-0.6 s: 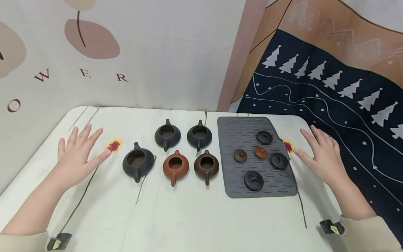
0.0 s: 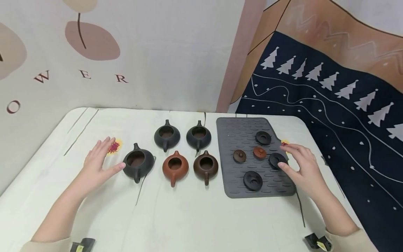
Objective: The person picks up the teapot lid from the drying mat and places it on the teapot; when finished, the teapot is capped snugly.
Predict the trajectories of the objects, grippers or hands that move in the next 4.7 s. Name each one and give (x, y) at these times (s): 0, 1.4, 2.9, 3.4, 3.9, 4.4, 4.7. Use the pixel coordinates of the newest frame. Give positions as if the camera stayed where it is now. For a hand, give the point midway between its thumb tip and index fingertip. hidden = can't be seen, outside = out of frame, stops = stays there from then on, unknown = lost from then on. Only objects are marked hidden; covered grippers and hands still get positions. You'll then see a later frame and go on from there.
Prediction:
black teapot lid: (253, 181) (252, 181) (239, 168) (222, 162) (199, 159) (175, 157) (162, 156)
left hand: (112, 151) (123, 164) stops
right hand: (274, 156) (249, 180) (234, 168) (218, 162) (194, 158) (170, 156) (156, 154)

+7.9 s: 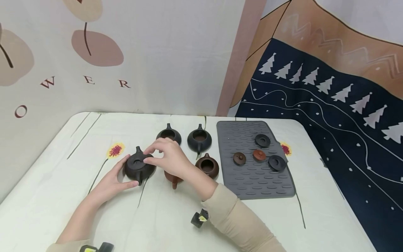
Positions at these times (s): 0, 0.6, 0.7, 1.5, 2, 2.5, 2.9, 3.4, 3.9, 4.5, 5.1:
right hand: (138, 157) (164, 158) (172, 158) (216, 157) (239, 156) (255, 153) (261, 152) (258, 152) (255, 153) (255, 153) (257, 149)

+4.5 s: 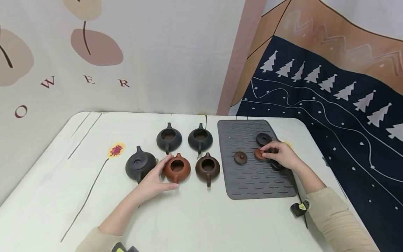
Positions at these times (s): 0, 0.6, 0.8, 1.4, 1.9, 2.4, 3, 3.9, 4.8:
red clay teapot lid: (261, 154) (262, 150) (259, 148) (246, 150) (229, 154) (212, 157) (190, 159) (177, 163) (176, 165)
right hand: (257, 152) (259, 149) (256, 148) (243, 150) (226, 154) (209, 157) (186, 159) (172, 162) (170, 163)

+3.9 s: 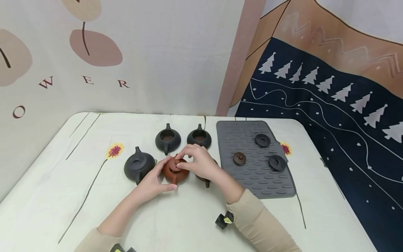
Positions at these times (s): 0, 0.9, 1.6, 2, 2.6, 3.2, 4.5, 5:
left hand: (168, 171) (168, 171) (168, 171) (168, 171) (170, 166) (188, 167) (204, 167) (203, 167)
right hand: (171, 163) (169, 164) (191, 158) (209, 158) (233, 155) stops

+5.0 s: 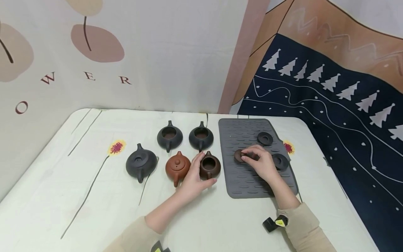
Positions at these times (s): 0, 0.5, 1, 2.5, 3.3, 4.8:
brown clay teapot lid: (240, 155) (234, 155) (220, 157) (209, 163) stops
left hand: (204, 165) (203, 165) (204, 165) (204, 165) (198, 158) (151, 130)
right hand: (237, 155) (230, 155) (217, 157) (204, 162) (235, 158) (278, 160)

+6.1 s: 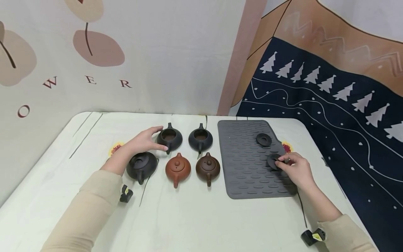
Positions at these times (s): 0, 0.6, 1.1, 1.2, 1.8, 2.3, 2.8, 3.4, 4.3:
black teapot lid: (275, 162) (260, 152) (241, 141) (236, 139) (209, 133) (194, 130) (182, 129) (172, 130) (169, 134)
right hand: (273, 162) (258, 154) (238, 141) (234, 139) (207, 133) (192, 129) (178, 128) (167, 128) (163, 131)

